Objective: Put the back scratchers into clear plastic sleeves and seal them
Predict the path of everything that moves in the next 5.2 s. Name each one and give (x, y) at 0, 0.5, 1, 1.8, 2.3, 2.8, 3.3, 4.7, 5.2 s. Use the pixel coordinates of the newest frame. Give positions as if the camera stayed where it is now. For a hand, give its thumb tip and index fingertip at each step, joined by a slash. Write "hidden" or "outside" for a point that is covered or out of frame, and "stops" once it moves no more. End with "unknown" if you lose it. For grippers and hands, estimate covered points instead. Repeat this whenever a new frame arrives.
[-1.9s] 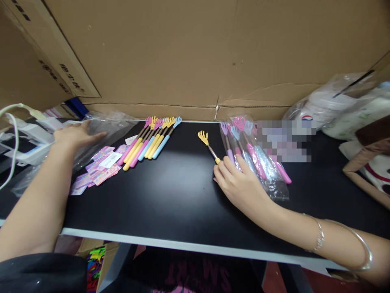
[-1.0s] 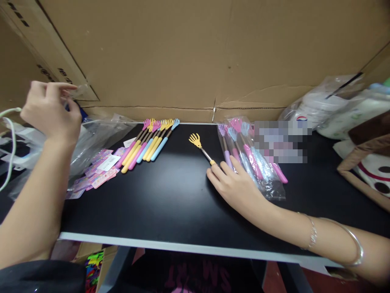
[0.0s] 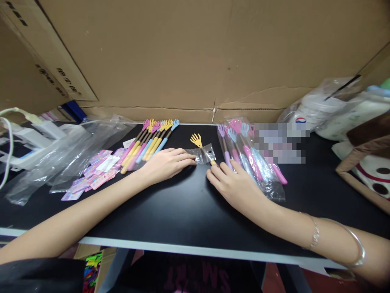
yellow back scratcher: (211, 161) (211, 156) (214, 153) stops
clear plastic sleeve: (166, 161) (166, 161) (165, 167) (166, 170) (166, 170) (166, 169) (174, 169) (195, 171) (193, 174)
left hand: (188, 165)/(195, 163) (188, 167)/(196, 161) (193, 176)/(203, 167) (193, 181)/(205, 171) unknown
right hand: (214, 178)/(211, 173) (214, 174)/(214, 168) (213, 169)/(211, 164) (212, 176)/(206, 165) (212, 176)/(210, 171) (213, 175)/(212, 171) (216, 174)/(216, 169) (207, 186)/(205, 175) (204, 193)/(206, 187)

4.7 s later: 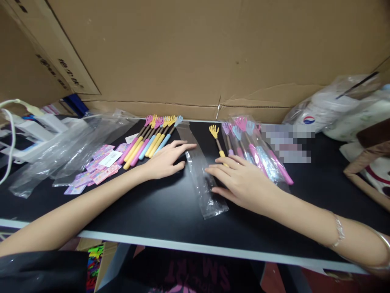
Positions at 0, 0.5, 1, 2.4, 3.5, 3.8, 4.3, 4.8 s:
clear plastic sleeve: (199, 168) (197, 171) (194, 169) (197, 166) (197, 157) (195, 153) (200, 159) (204, 158)
left hand: (184, 162)/(195, 146) (190, 159)/(194, 151) (188, 154)/(183, 153) (188, 152)/(173, 155) (177, 138)/(168, 138) (170, 132)/(165, 127) (192, 165)/(198, 145) (188, 162)/(195, 145)
right hand: (212, 184)/(209, 173) (208, 191)/(210, 185) (208, 192)/(212, 186) (213, 180)/(211, 181) (219, 160)/(224, 172) (220, 154)/(223, 164) (216, 160)/(219, 166) (217, 162)/(221, 158)

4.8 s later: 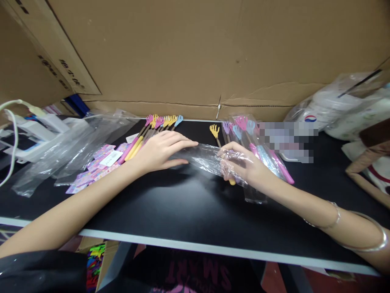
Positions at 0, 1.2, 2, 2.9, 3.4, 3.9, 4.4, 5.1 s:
yellow back scratcher: (222, 151) (222, 151) (222, 151) (215, 157) (215, 159) (233, 127) (256, 132) (259, 157)
clear plastic sleeve: (204, 158) (224, 166) (196, 155) (185, 144) (184, 148) (186, 148) (188, 152) (187, 152)
left hand: (189, 161)/(195, 145) (206, 165)/(212, 152) (193, 166)/(196, 149) (196, 156)/(197, 142) (194, 160)/(196, 145) (193, 157)/(196, 144) (192, 159)/(195, 147) (192, 161)/(195, 147)
right hand: (217, 162)/(221, 157) (219, 163)/(217, 151) (219, 168)/(221, 166) (215, 174)/(220, 174) (221, 168)/(219, 169) (240, 133)/(234, 124) (258, 136)/(259, 139) (266, 161)/(262, 158)

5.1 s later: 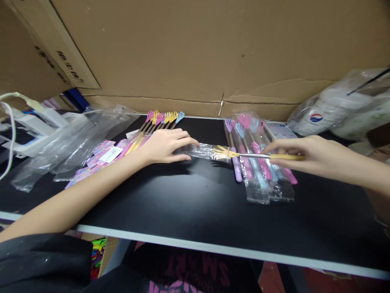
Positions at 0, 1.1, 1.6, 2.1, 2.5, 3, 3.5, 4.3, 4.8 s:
yellow back scratcher: (263, 155) (244, 161) (233, 160) (231, 160) (231, 160) (226, 154) (217, 160) (219, 141) (198, 152)
clear plastic sleeve: (188, 149) (190, 154) (187, 148) (187, 147) (187, 147) (186, 146) (199, 159) (203, 143) (198, 153)
left hand: (193, 158)/(196, 145) (197, 164)/(201, 148) (200, 161)/(207, 146) (195, 154)/(208, 141) (194, 152)/(202, 140) (193, 148)/(200, 138) (202, 162)/(214, 147) (185, 140)/(190, 137) (190, 147)/(195, 145)
right hand: (270, 160)/(265, 157) (251, 166)/(246, 161) (241, 164)/(236, 160) (242, 166)/(239, 157) (243, 168)/(237, 157) (244, 164)/(238, 158) (238, 171)/(231, 161) (270, 133)/(242, 137) (244, 161)/(235, 154)

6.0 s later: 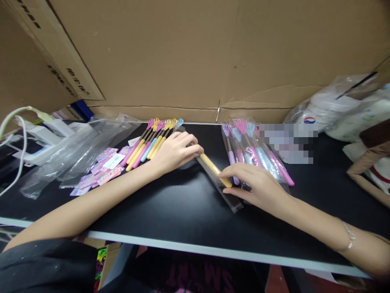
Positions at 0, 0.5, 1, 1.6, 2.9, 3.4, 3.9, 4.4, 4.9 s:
yellow back scratcher: (202, 156) (207, 158) (207, 160) (204, 154) (202, 152) (201, 151) (200, 149) stops
clear plastic sleeve: (206, 164) (207, 164) (208, 165) (205, 158) (202, 152) (201, 149) (199, 147) stops
left hand: (199, 152)/(200, 151) (199, 160)/(208, 154) (205, 167)/(207, 161) (195, 166)/(204, 159) (203, 178)/(198, 177) (201, 172)/(201, 167) (199, 171)/(201, 168) (201, 170)/(201, 165) (199, 167)/(199, 164)
right hand: (223, 187)/(220, 179) (219, 188)/(213, 182) (218, 188)/(218, 186) (229, 183)/(213, 182) (217, 183)/(217, 185) (210, 169)/(212, 171) (209, 167)/(209, 165) (209, 165)/(206, 167) (207, 164)/(205, 165)

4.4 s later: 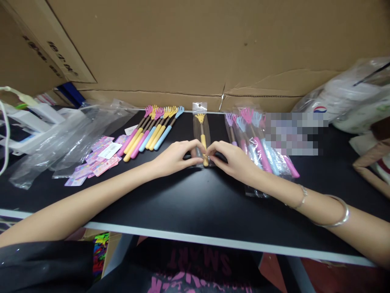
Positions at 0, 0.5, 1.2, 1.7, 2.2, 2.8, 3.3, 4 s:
left hand: (204, 161)/(204, 156) (202, 158)/(202, 154) (202, 158)/(199, 156) (200, 161)/(199, 158) (195, 168)/(201, 159) (196, 168)/(198, 158) stops
right hand: (213, 156)/(209, 158) (211, 155)/(208, 156) (213, 158)/(209, 159) (217, 161)/(207, 159) (219, 185)/(208, 158) (219, 186)/(208, 158) stops

